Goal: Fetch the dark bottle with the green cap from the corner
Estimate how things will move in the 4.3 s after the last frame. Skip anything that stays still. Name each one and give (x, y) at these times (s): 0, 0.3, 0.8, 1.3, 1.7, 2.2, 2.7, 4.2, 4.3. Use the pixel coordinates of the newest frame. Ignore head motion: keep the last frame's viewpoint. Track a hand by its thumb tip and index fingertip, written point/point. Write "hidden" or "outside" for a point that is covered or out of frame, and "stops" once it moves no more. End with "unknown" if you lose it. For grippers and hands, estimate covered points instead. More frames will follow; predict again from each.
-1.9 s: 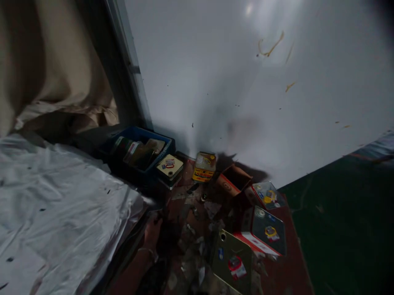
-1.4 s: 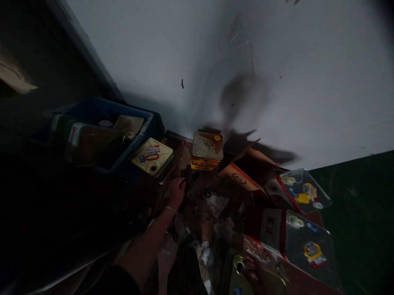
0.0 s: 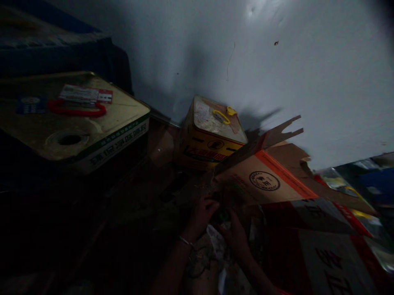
maroon cloth rag: hidden hidden hidden hidden hidden (191, 204) (172, 190) hidden (188, 206)
dark bottle with green cap: (222, 216) (221, 212) (220, 211) (219, 213) (217, 211) (216, 211) (216, 213) (214, 218) (214, 217)
left hand: (216, 203)/(218, 204) (216, 206)/(215, 201) (213, 202)/(214, 203) (209, 202)/(211, 200) (201, 203)/(201, 202) (186, 191)/(187, 188) (165, 181)/(166, 171) unknown

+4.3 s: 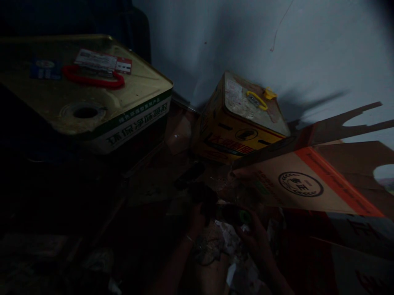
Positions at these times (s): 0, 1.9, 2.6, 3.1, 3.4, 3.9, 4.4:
maroon cloth rag: (204, 197) (184, 204) (185, 203) hidden hidden hidden (217, 199)
left hand: (205, 207)/(204, 203) (181, 187)/(181, 186) (179, 209)/(182, 194) (227, 211)/(244, 205) (224, 215)/(240, 210) (222, 218)/(238, 220) (208, 208)/(224, 198)
right hand: (237, 224)/(241, 209) (241, 227)/(242, 212) (239, 227)/(241, 211) (239, 226)/(243, 213) (239, 226)/(244, 216) stops

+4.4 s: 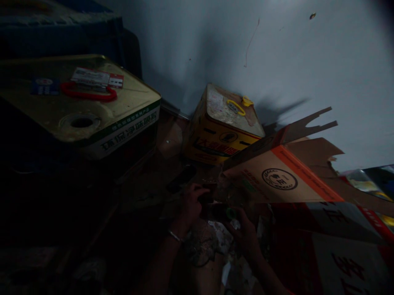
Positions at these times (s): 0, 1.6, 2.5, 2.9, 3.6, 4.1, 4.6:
maroon cloth rag: (206, 197) hidden (208, 209) (204, 212) (215, 208) (213, 209) (209, 207)
dark bottle with green cap: (222, 212) (222, 215) (239, 223) (254, 226) (251, 225) (249, 224) (260, 228)
right hand: (226, 220)/(230, 212) (227, 222)/(230, 212) (247, 234)/(249, 217) (262, 240)/(267, 224) (261, 241)/(265, 223) (260, 241)/(264, 223) (273, 245)/(277, 228)

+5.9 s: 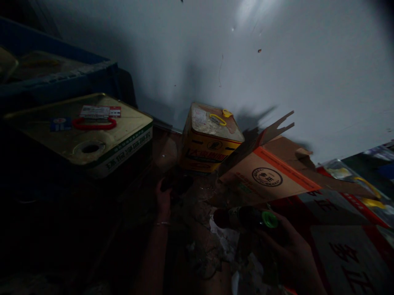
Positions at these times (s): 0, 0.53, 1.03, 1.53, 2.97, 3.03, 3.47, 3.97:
maroon cloth rag: (175, 184) (173, 151) hidden hidden hidden hidden hidden hidden
dark bottle with green cap: (247, 218) (254, 212) (301, 192) hidden hidden hidden hidden hidden
left hand: (172, 187)/(165, 179) (177, 159)/(161, 150) (292, 215)/(263, 170) unknown
right hand: (260, 228)/(263, 215) (266, 223)/(268, 210) (341, 204)/(328, 181) unknown

